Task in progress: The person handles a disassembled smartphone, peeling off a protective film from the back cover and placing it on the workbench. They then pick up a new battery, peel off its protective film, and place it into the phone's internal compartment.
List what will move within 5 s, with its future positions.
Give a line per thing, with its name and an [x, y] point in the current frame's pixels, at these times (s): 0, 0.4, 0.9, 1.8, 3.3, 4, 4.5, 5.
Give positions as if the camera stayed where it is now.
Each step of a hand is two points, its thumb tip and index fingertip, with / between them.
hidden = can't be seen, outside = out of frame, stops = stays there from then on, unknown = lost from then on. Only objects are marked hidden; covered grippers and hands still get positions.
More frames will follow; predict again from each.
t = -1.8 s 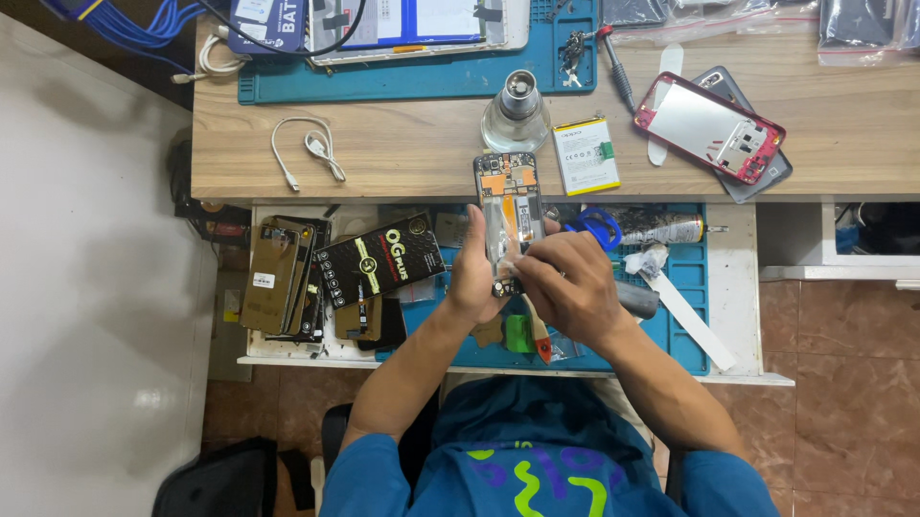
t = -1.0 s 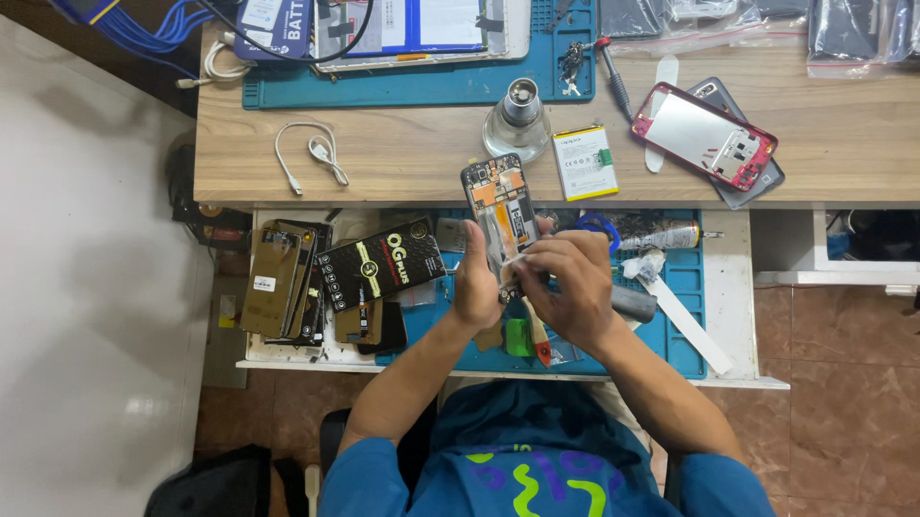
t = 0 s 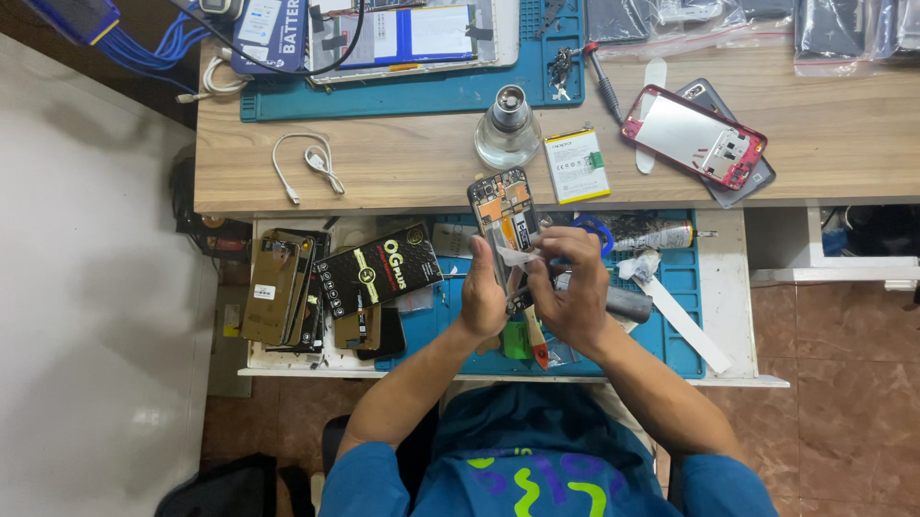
disassembled smartphone with orange flex cable: [510, 236] [518, 238] [531, 243] [529, 247] [523, 252] [504, 252] [498, 255] [487, 239]
left hand: [476, 247]/[523, 221] [489, 237]/[540, 227] [507, 249]/[562, 251] [535, 253]/[545, 242] [521, 249]/[518, 228] [513, 236]/[507, 224] [519, 242]/[503, 220] [497, 225]/[479, 209]
right hand: [532, 254]/[541, 245] [519, 263]/[522, 256] [535, 249]/[538, 254] [552, 233]/[556, 236] [539, 236]/[547, 237] [529, 265]/[547, 211] [539, 293]/[544, 228] [511, 267]/[533, 222]

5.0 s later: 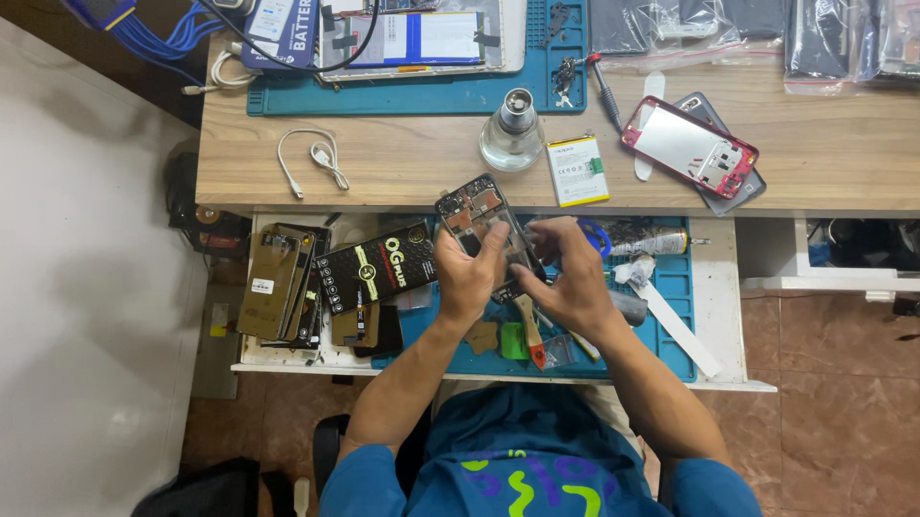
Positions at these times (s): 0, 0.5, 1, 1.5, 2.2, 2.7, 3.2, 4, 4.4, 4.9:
disassembled smartphone with orange flex cable: [490, 237] [491, 229] [487, 226] [486, 226] [507, 241] [517, 243] [511, 241] [489, 235] [496, 234] [513, 229]
left hand: [501, 223]/[484, 207] [496, 231]/[480, 208] [493, 229]/[472, 203] [491, 233]/[468, 206] [517, 243]/[502, 222] [519, 241]/[509, 220] [517, 242]/[504, 219] [484, 219]/[489, 207] [484, 221]/[489, 205] [498, 232]/[494, 198]
right hand: [513, 266]/[536, 221] [523, 263]/[519, 258] [503, 283]/[509, 241] [509, 293]/[517, 242] [511, 283]/[519, 221] [515, 282]/[522, 222] [514, 283]/[524, 218] [506, 283]/[513, 244] [521, 268]/[523, 236] [557, 245]/[554, 217]

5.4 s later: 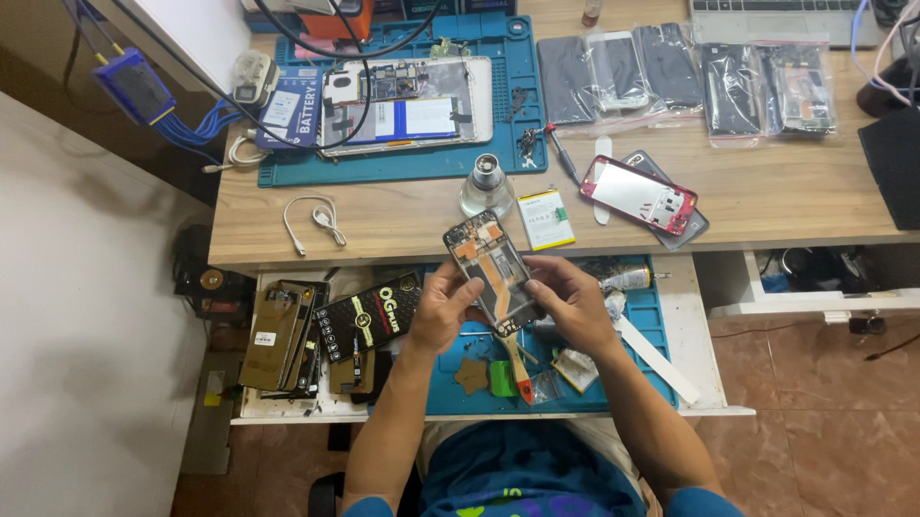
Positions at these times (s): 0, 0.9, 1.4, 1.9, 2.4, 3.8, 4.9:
disassembled smartphone with orange flex cable: [494, 271] [523, 308] [519, 298] [465, 259] [469, 262] [455, 265] [429, 271]
white phone battery with yellow edges: [546, 220] [546, 220] [546, 220] [546, 220] [542, 214] [548, 260] [548, 319]
left hand: [480, 280]/[482, 256] [516, 308]/[527, 290] [511, 298]/[519, 281] [450, 260]/[446, 243] [455, 261]/[451, 245] [440, 262]/[435, 238] [418, 270]/[416, 246]
right hand: [526, 285]/[521, 258] [517, 291]/[522, 259] [549, 268]/[555, 236] [547, 245]/[558, 225] [544, 246]/[537, 237] [580, 252]/[553, 255] [560, 311]/[540, 306]

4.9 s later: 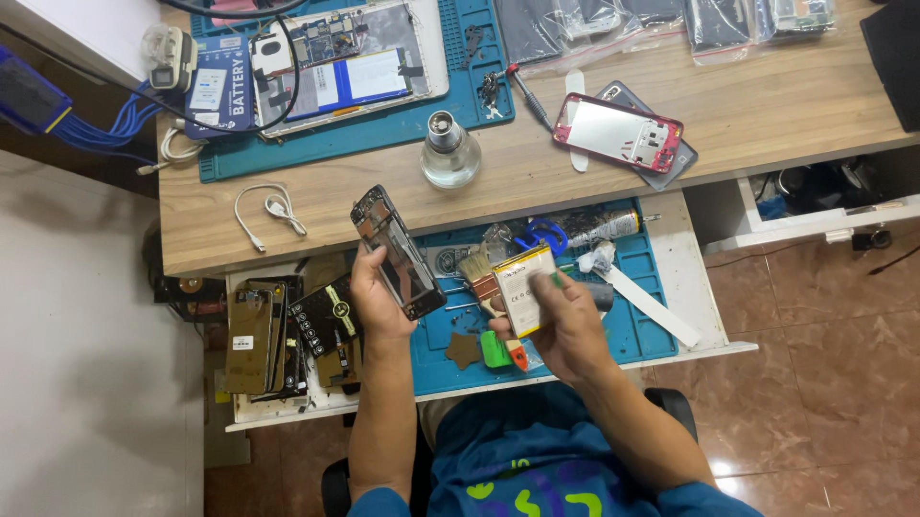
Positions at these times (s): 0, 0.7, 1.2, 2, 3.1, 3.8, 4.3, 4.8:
disassembled smartphone with orange flex cable: [397, 253] [415, 252] [424, 255] [417, 258] [433, 261] [419, 262] [415, 261] [396, 260]
white phone battery with yellow edges: [528, 290] [530, 273] [445, 347] [463, 338] [432, 281] [415, 286] [408, 285] [400, 274]
left hand: [384, 254]/[378, 229] [411, 247]/[406, 215] [415, 255]/[410, 227] [401, 260]/[428, 217] [418, 268]/[436, 235] [402, 274]/[423, 224] [404, 275]/[413, 218] [366, 278]/[393, 217]
right hand: [539, 280]/[518, 277] [530, 290]/[535, 246] [468, 328]/[453, 329] [484, 309]/[472, 325] [456, 266]/[445, 237] [441, 261]/[444, 243] [439, 258]/[435, 255] [457, 274]/[457, 255]

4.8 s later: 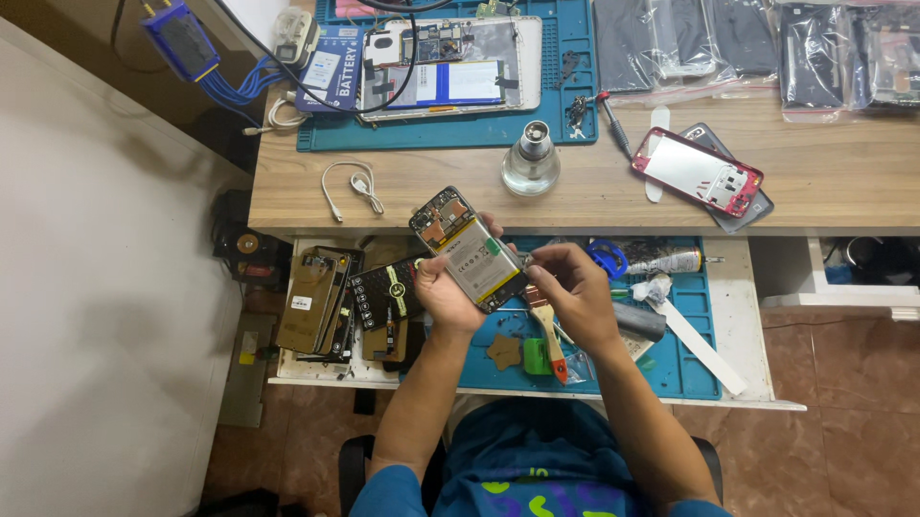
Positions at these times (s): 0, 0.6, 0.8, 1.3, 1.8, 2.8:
disassembled smartphone with orange flex cable: [470, 250] [482, 254] [484, 253] [496, 255] [509, 259] [512, 263]
white phone battery with yellow edges: [479, 261] [489, 267] [491, 266] [501, 267] [515, 271] [518, 276]
left hand: [441, 261]/[474, 211] [455, 269]/[496, 220] [469, 268]/[500, 219] [519, 259]/[502, 237] [526, 264]/[513, 241] [535, 263]/[520, 241]

